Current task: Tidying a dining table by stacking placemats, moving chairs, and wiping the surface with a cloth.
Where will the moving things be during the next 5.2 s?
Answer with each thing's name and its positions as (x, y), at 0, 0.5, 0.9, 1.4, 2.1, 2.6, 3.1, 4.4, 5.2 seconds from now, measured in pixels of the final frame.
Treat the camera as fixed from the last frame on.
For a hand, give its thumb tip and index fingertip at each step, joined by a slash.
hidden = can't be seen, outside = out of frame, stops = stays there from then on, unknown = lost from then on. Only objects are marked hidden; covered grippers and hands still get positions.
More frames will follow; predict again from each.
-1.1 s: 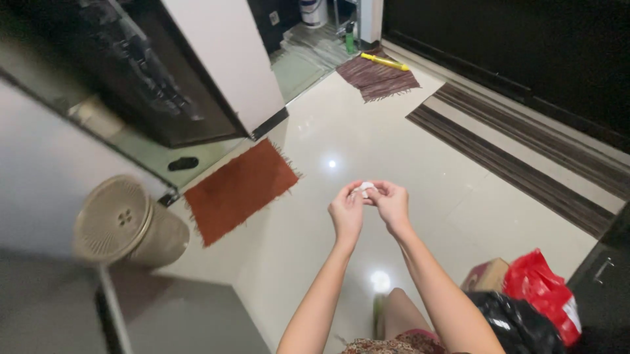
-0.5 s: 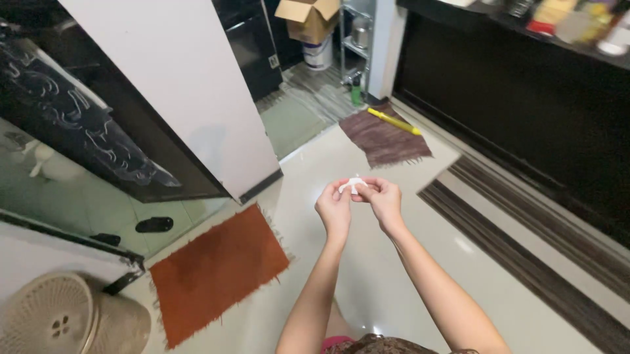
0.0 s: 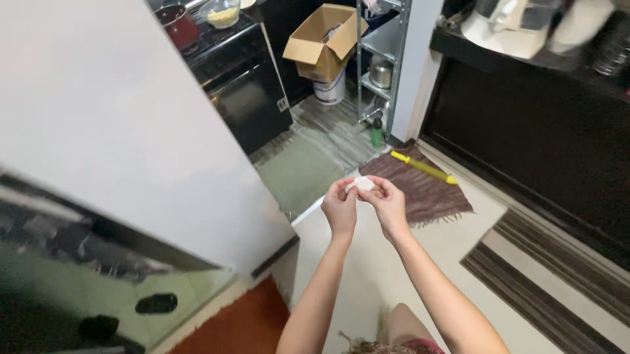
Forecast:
crumpled white tissue: (361, 184) (340, 72) (325, 35) (325, 19) (321, 29) hidden hidden hidden hidden
left hand: (355, 187)/(352, 181) (333, 74)/(335, 73) (318, 37)/(320, 34) (320, 21)/(322, 20) (321, 27)/(321, 24) (346, 27)/(347, 28) (381, 60)/(383, 60) (471, 296)/(480, 308) outside
right hand: (362, 190)/(366, 177) (340, 77)/(342, 69) (324, 38)/(327, 34) (326, 20)/(326, 20) (323, 26)/(327, 27) (347, 22)/(347, 24) (382, 55)/(384, 58) (461, 302)/(466, 313) outside

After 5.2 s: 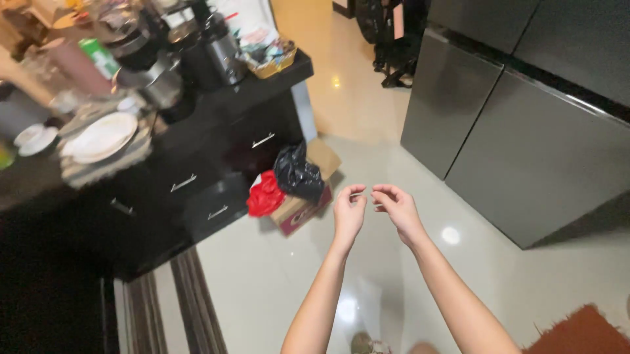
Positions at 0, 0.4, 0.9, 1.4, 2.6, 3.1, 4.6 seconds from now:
left hand: (363, 195)/(362, 186) (376, 113)/(375, 107) (356, 45)/(354, 42) (329, 8)/(327, 4) outside outside outside
right hand: (377, 192)/(373, 188) (384, 107)/(381, 106) (362, 36)/(359, 37) outside outside outside outside

